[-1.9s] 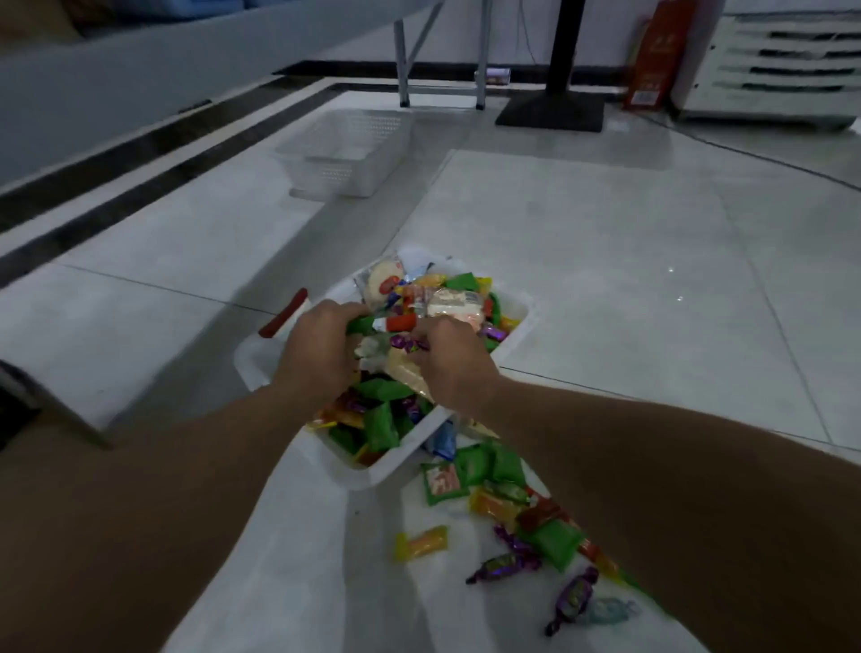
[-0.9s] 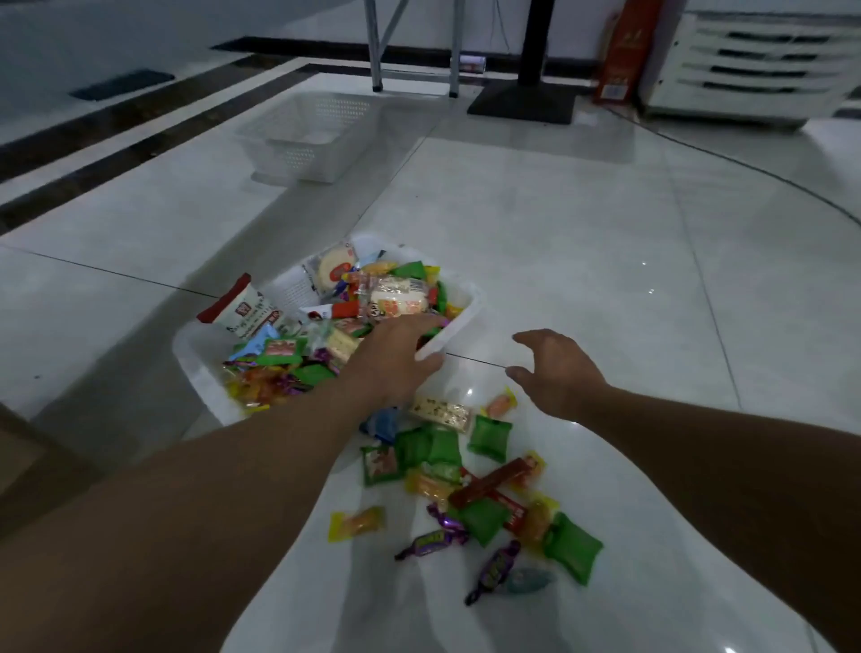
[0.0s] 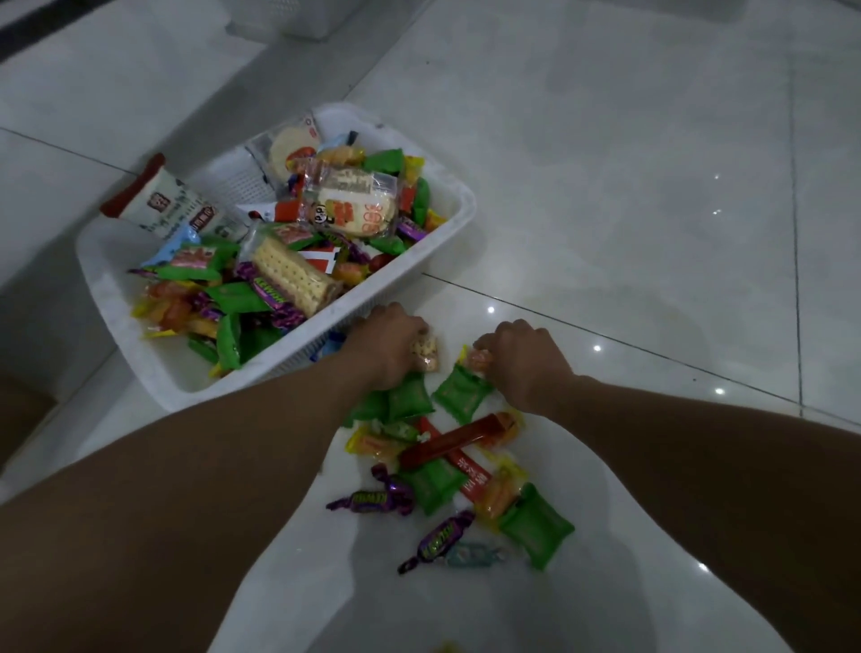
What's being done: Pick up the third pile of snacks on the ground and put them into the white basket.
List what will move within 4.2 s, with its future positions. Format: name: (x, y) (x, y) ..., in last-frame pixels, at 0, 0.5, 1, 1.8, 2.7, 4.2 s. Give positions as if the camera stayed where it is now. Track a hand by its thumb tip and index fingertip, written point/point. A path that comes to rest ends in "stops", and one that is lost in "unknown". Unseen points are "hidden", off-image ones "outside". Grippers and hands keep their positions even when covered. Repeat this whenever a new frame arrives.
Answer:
clear-wrapped seed bar: (425, 351) (454, 314) (271, 222) (201, 263) (186, 269) (186, 269)
orange candy in yellow wrapper: (475, 358) (543, 311) (361, 243) (275, 225) hidden hidden
green snack packet: (409, 397) (409, 397) (409, 397) (409, 397) (409, 397) (179, 218)
green snack packet: (461, 393) (461, 393) (461, 393) (461, 393) (461, 393) (272, 201)
left hand: (417, 354)/(425, 322) (461, 321)/(458, 295) (275, 235)/(270, 215) (192, 227)/(172, 191) (425, 415)/(406, 365) (186, 226)/(166, 194)
right hand: (497, 363)/(478, 339) (540, 319)/(550, 307) (357, 247)/(369, 232) (300, 242)/(298, 220) (479, 400)/(489, 353) (283, 200)/(291, 157)

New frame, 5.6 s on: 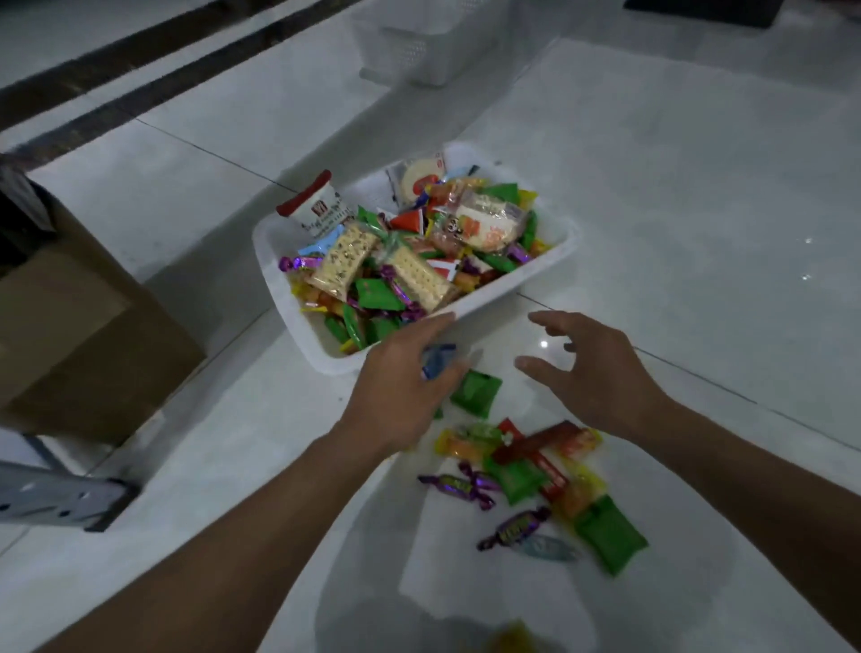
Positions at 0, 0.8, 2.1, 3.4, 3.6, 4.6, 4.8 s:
dark red snack stick: (535, 442) (537, 421) (453, 205) (388, 210) stops
small light green candy: (482, 434) (490, 425) (406, 220) hidden hidden hidden hidden
red sachet with white lettering: (538, 464) (538, 464) (538, 464) (538, 464) (538, 464) (559, 467) (573, 451)
green packet and yellow candy bunch: (599, 521) (599, 521) (599, 521) (599, 521) (599, 521) (607, 494) (622, 494)
left hand: (469, 357)/(457, 308) (492, 450)/(499, 405) (403, 223)/(405, 204) (585, 356)/(604, 305) (579, 437)/(604, 392) (546, 467)/(554, 447) (552, 453)/(557, 430)
right hand: (516, 358)/(528, 311) (572, 441)/(560, 426) (458, 240)/(458, 234) (611, 392)/(653, 360) (614, 463)/(669, 447) (585, 477)/(621, 475) (605, 478)/(640, 479)

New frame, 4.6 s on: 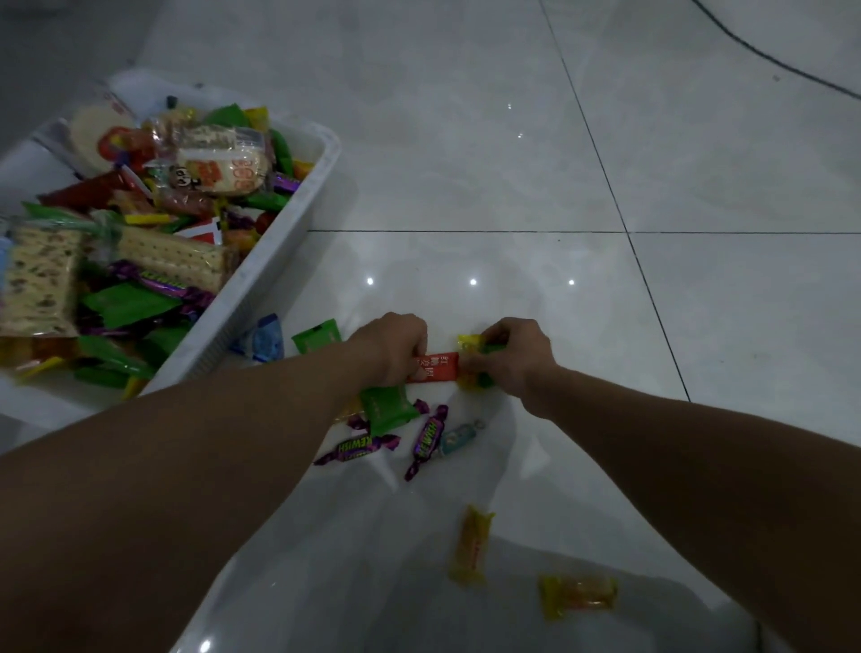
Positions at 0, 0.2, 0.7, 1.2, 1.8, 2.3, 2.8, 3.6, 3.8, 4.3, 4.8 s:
red sachet with white lettering: (433, 366) (436, 345) (417, 251) (149, 150) (51, 196) (41, 199) (31, 201) stops
green packet and yellow candy bunch: (478, 362) (488, 355) (463, 280) (200, 178) (109, 174) (139, 202) stops
green snack packet: (387, 408) (387, 408) (387, 408) (387, 408) (387, 408) (387, 408) (387, 408) (396, 378) (393, 344) (267, 184) outside
pale blue wrapped candy: (459, 436) (459, 436) (459, 436) (459, 436) (459, 436) (459, 436) (459, 436) (449, 431) (451, 395) (349, 231) (127, 191)
left hand: (423, 373)/(420, 353) (422, 358)/(415, 336) (431, 253)/(427, 226) (157, 150)/(131, 112) (16, 192)/(4, 174) (108, 163)/(89, 114) (369, 307)/(359, 255) (412, 403)/(402, 360) (413, 362)/(407, 328) (289, 185)/(267, 140) (14, 189)/outside
right hand: (456, 360)/(480, 341) (470, 350)/(494, 334) (441, 275)/(471, 258) (172, 190)/(201, 147) (87, 182)/(103, 140) (181, 188)/(199, 127) (396, 320)/(406, 266) (453, 443)/(448, 422) (451, 404)/(450, 388) (343, 239)/(352, 229) (129, 202)/(144, 185)

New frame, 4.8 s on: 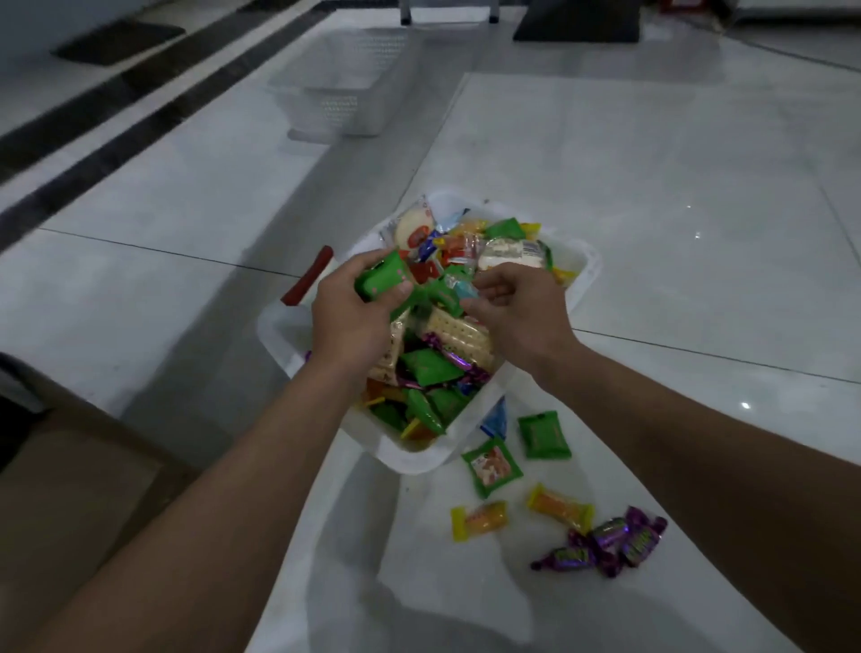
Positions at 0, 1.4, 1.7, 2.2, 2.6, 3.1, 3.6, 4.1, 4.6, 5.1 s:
green snack packet: (385, 277) (406, 319) stops
pale blue wrapped candy: (461, 287) (472, 312) stops
orange candy in yellow wrapper: (560, 508) (560, 508) (565, 506) (581, 457) (597, 315) (382, 248) (381, 264) (391, 269) (402, 274) (402, 274)
purple twist-wrapped candy: (642, 543) (642, 543) (635, 546) (653, 513) (636, 374) (427, 248) hidden hidden hidden hidden
purple twist-wrapped candy: (569, 559) (569, 559) (569, 559) (569, 559) (569, 559) (569, 559) (569, 559) (569, 559) (569, 559) (582, 538)
purple twist-wrapped candy: (609, 533) (609, 533) (609, 533) (609, 533) (609, 533) (609, 533) (609, 533) (609, 533) (609, 533) (606, 509)
left hand: (409, 281)/(395, 250) (579, 521)/(582, 465) (564, 519)/(567, 486) (580, 466)/(574, 457) (609, 322)/(598, 315) (392, 253)/(379, 255) (385, 260)/(372, 244) (479, 278)/(455, 235) (605, 375)/(579, 328) (612, 553)/(560, 510)
right hand: (464, 296)/(473, 284) (643, 575)/(629, 516) (633, 560)/(619, 514) (647, 526)/(655, 511) (625, 386)/(632, 377) (426, 256)/(440, 248) (444, 250)/(447, 238) (528, 302)/(522, 264) (599, 392)/(574, 351) (620, 549)/(585, 484)

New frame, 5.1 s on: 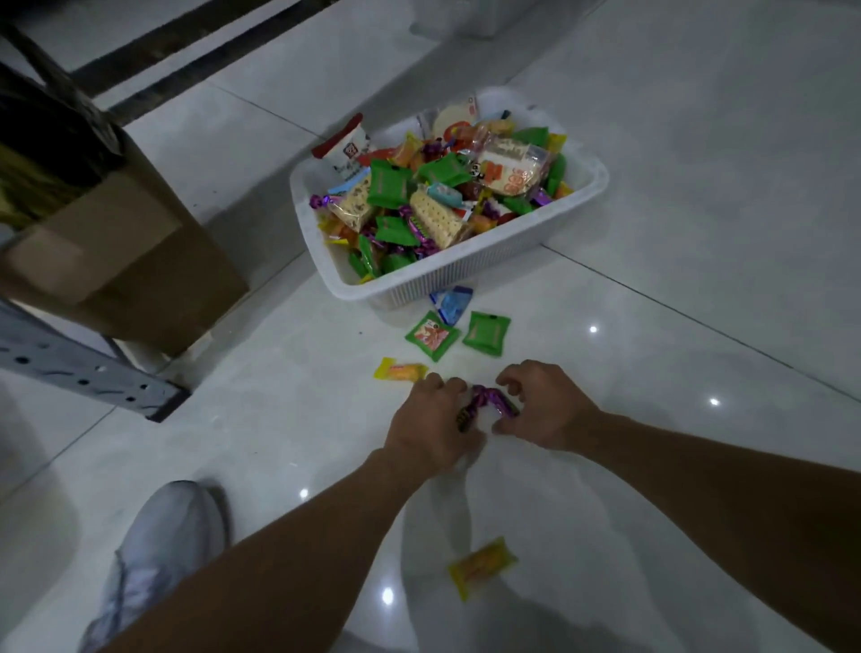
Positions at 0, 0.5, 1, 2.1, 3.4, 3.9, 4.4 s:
purple twist-wrapped candy: (468, 413) (480, 360) (414, 228) hidden hidden hidden hidden
purple twist-wrapped candy: (499, 401) (530, 344) (495, 194) hidden hidden hidden hidden
orange candy in yellow wrapper: (400, 370) (400, 370) (400, 370) (400, 370) (400, 370) (413, 372) (428, 349)
orange candy in yellow wrapper: (482, 567) (482, 567) (482, 567) (482, 567) (469, 539) (496, 416) (504, 370)
left hand: (482, 430)/(463, 389) (483, 367)/(477, 354) (422, 237)/(412, 220) (428, 304)/(423, 271) (405, 407)/(407, 358) (411, 380)/(415, 350) (427, 362)/(425, 341)
right hand: (490, 430)/(495, 379) (531, 353)/(531, 344) (500, 208)/(503, 195) (499, 288)/(510, 255) (472, 553)/(473, 529) (486, 419)/(490, 411) (491, 372)/(498, 359)

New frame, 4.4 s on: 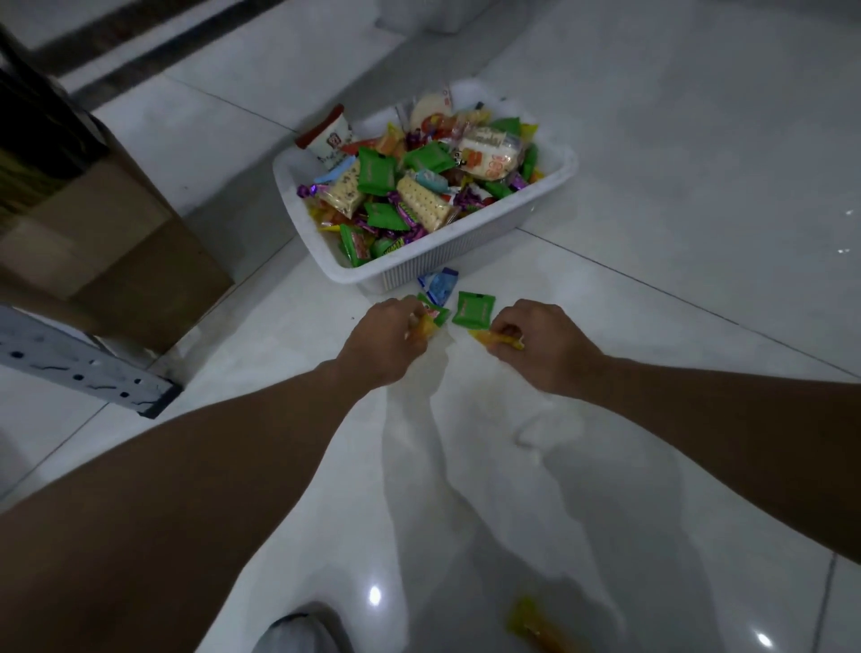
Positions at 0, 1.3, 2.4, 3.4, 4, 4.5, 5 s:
orange candy in yellow wrapper: (425, 326) (381, 206) (374, 208) stops
orange candy in yellow wrapper: (498, 339) (457, 174) (472, 190) (472, 190) (472, 190) (472, 190) hidden
green packet with picture label: (433, 311) (433, 311) (433, 311) (426, 314) (449, 313) (424, 229) (349, 190)
green snack packet: (472, 310) (472, 310) (472, 310) (472, 311) (515, 296) (519, 227) (442, 185)
left hand: (426, 337)/(421, 318) (386, 214)/(382, 196) (432, 331)/(428, 286) (433, 317)/(424, 295) (459, 314)/(445, 293) (431, 232)/(416, 203) (358, 189)/(347, 168)
right hand: (487, 341)/(492, 329) (463, 172)/(462, 166) (509, 306)/(519, 263) (465, 325)/(476, 306) (507, 300)/(511, 298) (500, 233)/(512, 218) (436, 183)/(448, 160)

